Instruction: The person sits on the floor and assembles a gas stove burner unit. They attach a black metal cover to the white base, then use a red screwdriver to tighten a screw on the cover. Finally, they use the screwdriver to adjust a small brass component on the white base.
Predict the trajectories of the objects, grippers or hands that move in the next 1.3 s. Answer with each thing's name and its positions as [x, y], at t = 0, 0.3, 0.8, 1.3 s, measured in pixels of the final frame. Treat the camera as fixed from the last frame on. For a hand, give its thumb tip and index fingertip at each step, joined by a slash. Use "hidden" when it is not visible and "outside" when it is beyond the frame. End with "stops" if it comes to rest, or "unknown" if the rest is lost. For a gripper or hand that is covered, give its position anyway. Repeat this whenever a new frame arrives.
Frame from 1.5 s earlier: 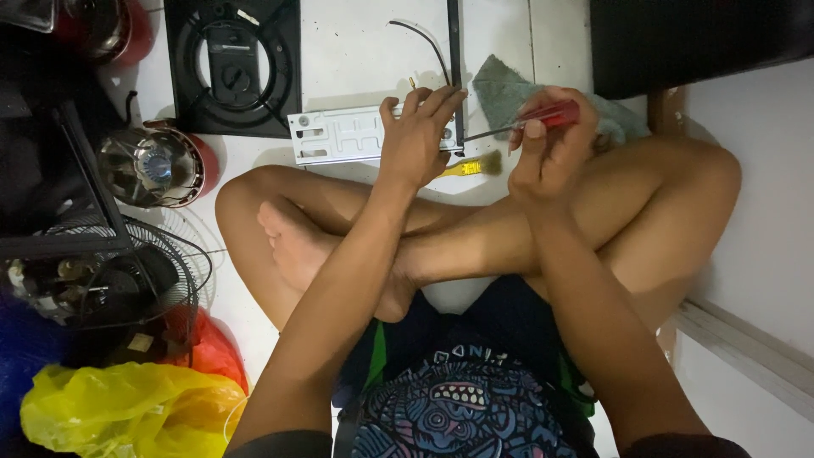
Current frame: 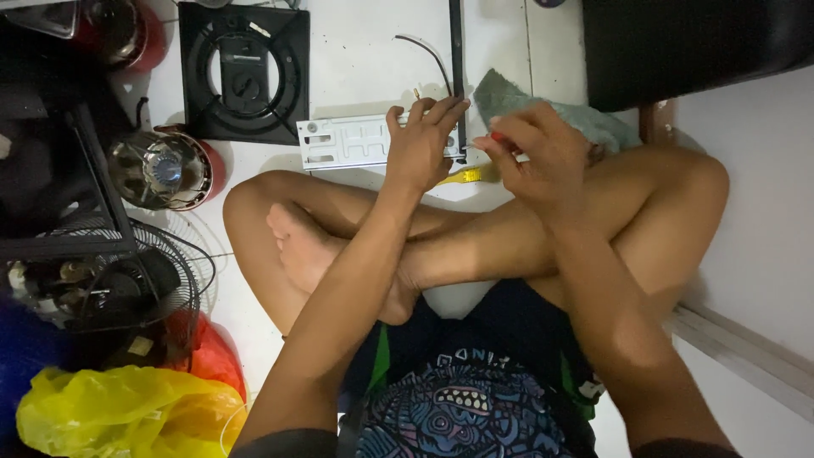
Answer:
red-handled screwdriver: [496, 137] [496, 133] [479, 147] [464, 149]
right hand: [477, 139]/[488, 120] [518, 145]/[506, 113] [473, 126]/[523, 131] [470, 141]/[489, 115]

